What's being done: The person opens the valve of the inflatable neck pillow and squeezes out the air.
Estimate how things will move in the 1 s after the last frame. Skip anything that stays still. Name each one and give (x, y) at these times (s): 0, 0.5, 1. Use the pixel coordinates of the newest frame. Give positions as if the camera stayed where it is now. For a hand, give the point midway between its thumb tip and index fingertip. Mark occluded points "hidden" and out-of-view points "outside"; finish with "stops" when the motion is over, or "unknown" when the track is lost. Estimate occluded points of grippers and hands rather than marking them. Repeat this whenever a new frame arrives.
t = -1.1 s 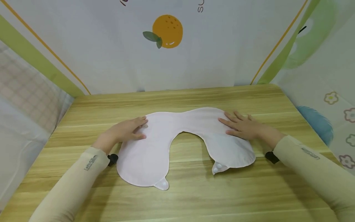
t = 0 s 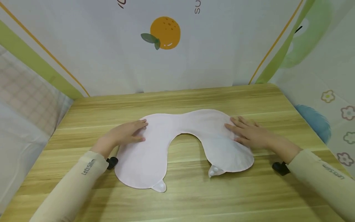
right hand: (227, 132) (206, 131) unknown

